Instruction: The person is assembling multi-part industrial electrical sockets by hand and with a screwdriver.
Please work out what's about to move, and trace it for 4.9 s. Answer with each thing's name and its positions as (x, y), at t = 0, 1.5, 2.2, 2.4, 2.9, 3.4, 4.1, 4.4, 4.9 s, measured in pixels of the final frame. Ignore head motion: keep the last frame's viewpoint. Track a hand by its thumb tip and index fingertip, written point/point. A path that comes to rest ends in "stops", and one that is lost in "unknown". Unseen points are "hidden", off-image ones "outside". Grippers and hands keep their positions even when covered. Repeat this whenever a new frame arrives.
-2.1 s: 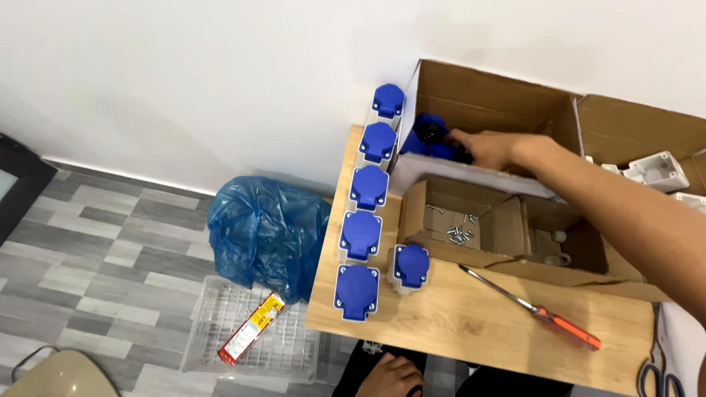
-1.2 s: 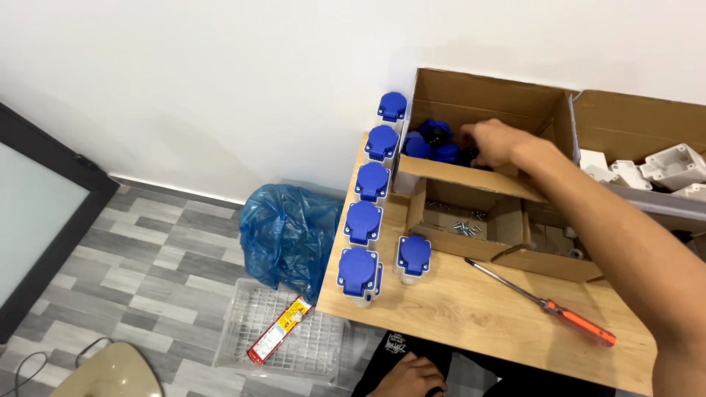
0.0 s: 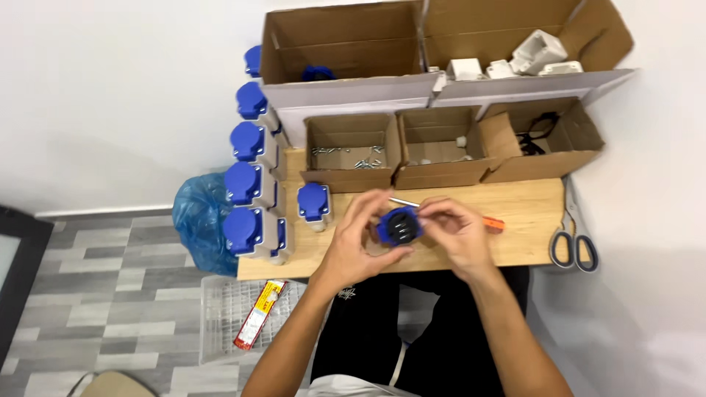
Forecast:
black rubber gasket: hidden (437, 212) (394, 230) (394, 228) (395, 230) (395, 231) (396, 228) (393, 229) (391, 233)
left hand: (411, 251)/(391, 193) (400, 240)/(386, 209) (405, 255)/(394, 204) (403, 254)/(394, 207) (405, 250)/(391, 207) (411, 253)/(391, 206) (381, 237)/(390, 235) (375, 234)/(385, 238) (384, 251)/(382, 227)
right hand: (418, 221)/(420, 211) (439, 211)/(449, 183) (404, 241)/(401, 231) (398, 245)/(402, 226) (403, 243)/(404, 237) (406, 238)/(405, 239) (405, 236)/(405, 237) (401, 238)/(403, 237) (401, 242)/(403, 242)

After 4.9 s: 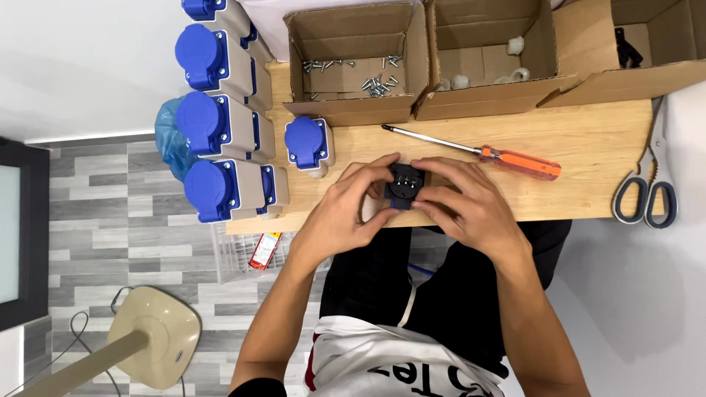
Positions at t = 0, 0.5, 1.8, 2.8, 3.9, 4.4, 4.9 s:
blue lidded socket with black insert: (404, 184) (405, 186) (411, 194) (421, 197) stops
black rubber gasket: (404, 187) (405, 189) (411, 194) (421, 194) stops
left hand: (395, 212)/(392, 182) (399, 215)/(395, 173) (408, 218)/(407, 174) (410, 192)/(405, 189) (409, 220)/(411, 208) (409, 215)/(411, 211) (418, 228)/(410, 202)
right hand: (416, 199)/(420, 198) (418, 201)/(420, 201) (426, 184)/(424, 176) (431, 184)/(433, 183) (439, 201)/(432, 205) (439, 203)/(429, 212) (440, 206)/(432, 212)

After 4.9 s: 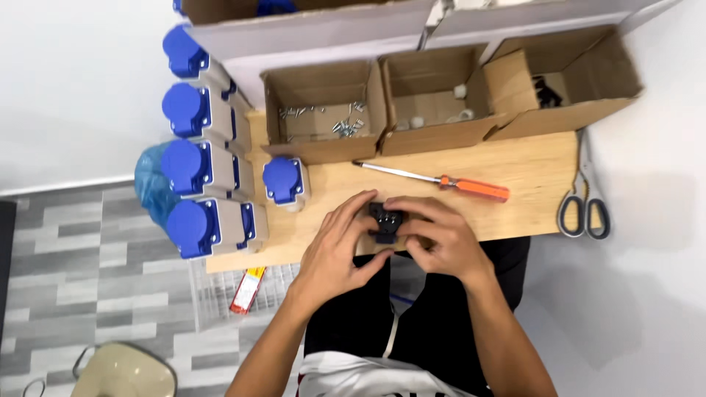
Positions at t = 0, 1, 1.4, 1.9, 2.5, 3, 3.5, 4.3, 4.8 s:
blue lidded socket with black insert: (385, 222) (361, 220) (364, 227) (361, 222) (355, 223) (347, 215) (364, 215) (386, 211) (385, 212)
black rubber gasket: (385, 224) (360, 221) (364, 228) (361, 222) (357, 223) (347, 217) hidden hidden hidden
white socket housing: hidden outside outside outside outside (396, 195) (394, 201) (394, 216) (392, 218)
left hand: (388, 251)/(378, 228) (378, 249)/(363, 198) (373, 249)/(375, 204) (376, 247)/(371, 193) (371, 246)/(359, 197) (368, 248)/(335, 189) (388, 237)/(357, 179) (403, 235)/(400, 183) (402, 238)/(399, 184)
right hand: (406, 229)/(399, 236) (409, 217)/(402, 215) outside outside (525, 8)/outside (381, 232)/(413, 186) (382, 237)/(399, 178) (386, 238)/(393, 181) (387, 242)/(394, 183)

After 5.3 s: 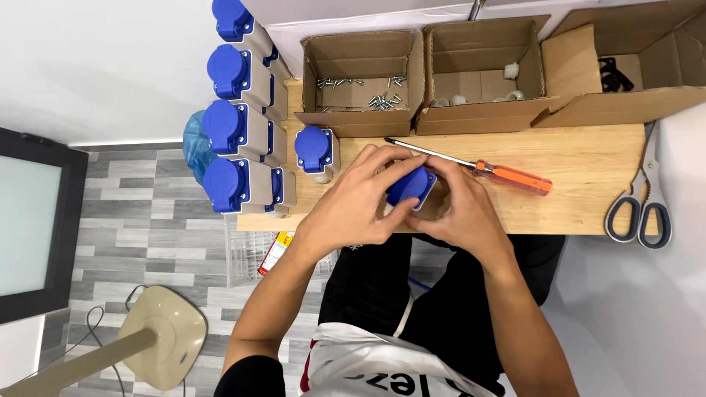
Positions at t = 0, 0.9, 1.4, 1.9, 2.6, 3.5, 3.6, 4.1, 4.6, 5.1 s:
blue lidded socket with black insert: (410, 186) (410, 189) (409, 186) (411, 189) (408, 182) (386, 160) (381, 157) (382, 158) stops
white socket housing: (418, 194) (415, 196) (413, 193) (410, 202) (405, 197) (400, 178) stops
white plastic cable gland: (458, 99) (458, 99) (458, 99) hidden hidden (448, 181) (433, 184) (412, 183) stops
left hand: (415, 202)/(425, 161) (408, 211)/(422, 171) (410, 213)/(416, 178) (402, 221)/(419, 176) (414, 218)/(406, 167) (395, 194)/(377, 147) (391, 189)/(371, 143) (399, 188)/(374, 147) (403, 189)/(378, 149) (402, 189)/(380, 149)
right hand: (400, 222)/(423, 161) (400, 224)/(423, 158) (404, 223)/(416, 158) (450, 83)/(455, 65) (462, 100)/(471, 94) (441, 193)/(455, 171) (426, 196)/(443, 172) (410, 189)/(418, 174) (411, 188)/(413, 182) (412, 186)/(412, 188)

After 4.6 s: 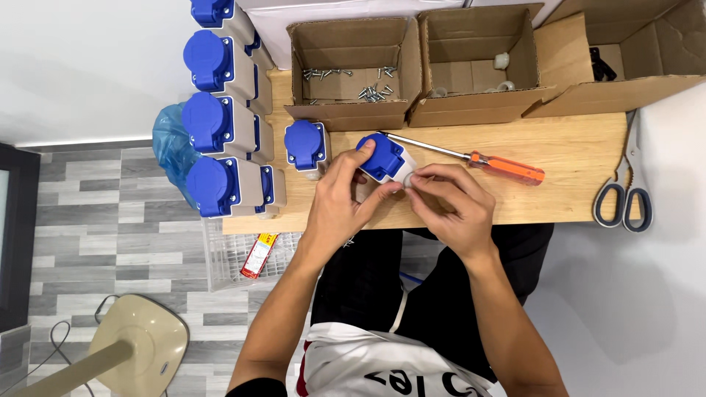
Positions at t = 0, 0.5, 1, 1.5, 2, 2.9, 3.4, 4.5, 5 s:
blue lidded socket with black insert: (381, 157) (381, 158) (382, 161) (381, 157) (381, 160) (382, 164) (389, 173) (387, 179) (385, 177)
white socket housing: (395, 169) (394, 170) (392, 173) (391, 172) (392, 174) (395, 179) (391, 195) (387, 190) (380, 193)
white plastic cable gland: (409, 180) (408, 181) (410, 182) (407, 185) (408, 186) (410, 190) hidden (390, 209) hidden
left hand: (399, 186)/(373, 145) (399, 186)/(376, 145) (397, 188)/(376, 150) (395, 186)/(372, 149) (395, 189)/(373, 152) (396, 193)/(375, 152) (385, 199)/(391, 157) (375, 197)/(393, 167) (357, 191)/(387, 176)
right hand: (408, 185)/(411, 179) (410, 183)/(410, 185) (412, 181)/(413, 185) (407, 179)/(421, 182) (407, 186)/(409, 177) (404, 194)/(412, 180) (403, 150)/(411, 148) (339, 101)/(347, 90) (361, 61)/(356, 59)

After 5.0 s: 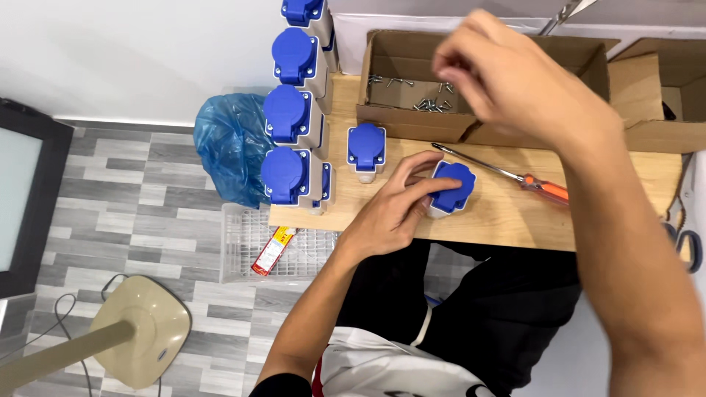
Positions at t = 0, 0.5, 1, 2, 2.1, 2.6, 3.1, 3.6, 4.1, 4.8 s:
small metal screw: hidden (475, 178) (474, 177) (471, 186) (464, 195) stops
orange-handled screwdriver: (527, 181) (527, 181) (527, 181) (527, 181) (527, 181) (554, 183) (666, 222) (610, 214) (578, 206) (531, 178)
left hand: (421, 196)/(456, 185) (454, 222)/(455, 184) (445, 215)/(454, 180) (435, 210)/(453, 179) (414, 202)/(451, 182) (471, 207)/(455, 183) stops
right hand: (449, 72)/(444, 70) (474, 183)/(481, 169) (475, 179)/(483, 175) (491, 192)/(502, 178) (512, 203)/(525, 176) (578, 204)/(610, 189) outside outside/(704, 195) (640, 216)/(649, 186) (555, 182)/(623, 110)

